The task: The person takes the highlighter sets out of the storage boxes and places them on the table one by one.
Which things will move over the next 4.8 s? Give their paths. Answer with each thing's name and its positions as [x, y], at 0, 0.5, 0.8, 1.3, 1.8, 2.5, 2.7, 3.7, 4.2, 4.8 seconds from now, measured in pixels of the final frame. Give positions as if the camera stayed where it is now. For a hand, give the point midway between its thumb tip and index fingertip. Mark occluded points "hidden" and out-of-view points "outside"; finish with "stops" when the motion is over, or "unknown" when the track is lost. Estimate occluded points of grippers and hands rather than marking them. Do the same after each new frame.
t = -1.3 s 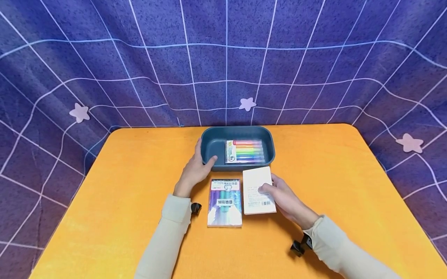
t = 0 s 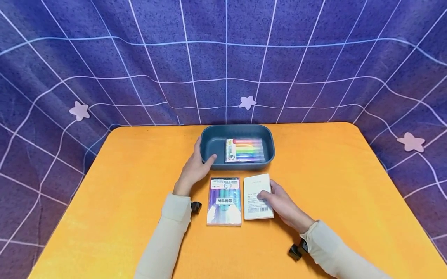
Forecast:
right hand: [253, 190] [253, 188] [253, 189] [253, 189] [255, 192] [261, 195] [262, 196] [262, 198] [265, 199] [271, 199]

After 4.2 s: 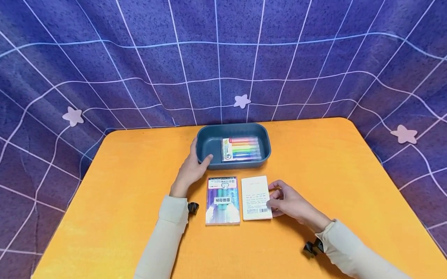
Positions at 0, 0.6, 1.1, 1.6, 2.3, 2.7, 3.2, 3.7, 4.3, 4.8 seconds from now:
right hand: [262, 197] [268, 197] [265, 197] [263, 194] [257, 182] [254, 177] [250, 169] [245, 160] [238, 152] [234, 146]

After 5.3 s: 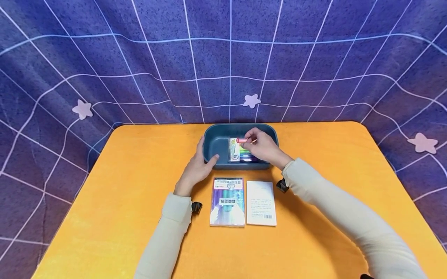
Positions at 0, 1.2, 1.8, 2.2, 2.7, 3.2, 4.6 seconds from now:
right hand: [239, 142] [236, 138] [237, 136] [238, 139] [238, 145] [235, 149] [234, 149]

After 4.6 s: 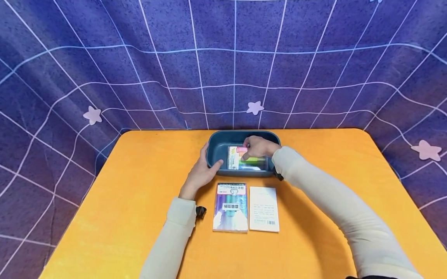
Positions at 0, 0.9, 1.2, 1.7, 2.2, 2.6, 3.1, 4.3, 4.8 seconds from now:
rainbow highlighter set: [248, 158] [247, 157] [247, 157] [247, 158] [247, 158] [247, 158] [248, 156] [249, 146] [250, 144]
right hand: [237, 154] [238, 156] [239, 156] [239, 157] [238, 157] [239, 156] [240, 153] [243, 142] [245, 140]

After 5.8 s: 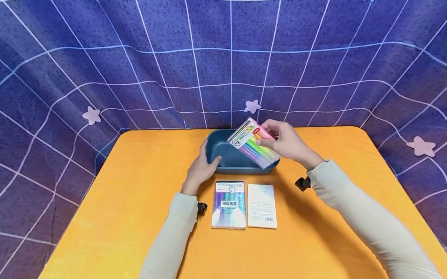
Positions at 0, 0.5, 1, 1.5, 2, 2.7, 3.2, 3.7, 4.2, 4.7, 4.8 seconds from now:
rainbow highlighter set: [254, 144] [263, 148] [280, 153] [291, 163] [299, 175] [300, 192] [300, 197] [301, 200] stops
right hand: [253, 139] [264, 143] [279, 149] [290, 158] [297, 169] [298, 182] [296, 186] [297, 189] [298, 191] [299, 192] [299, 194]

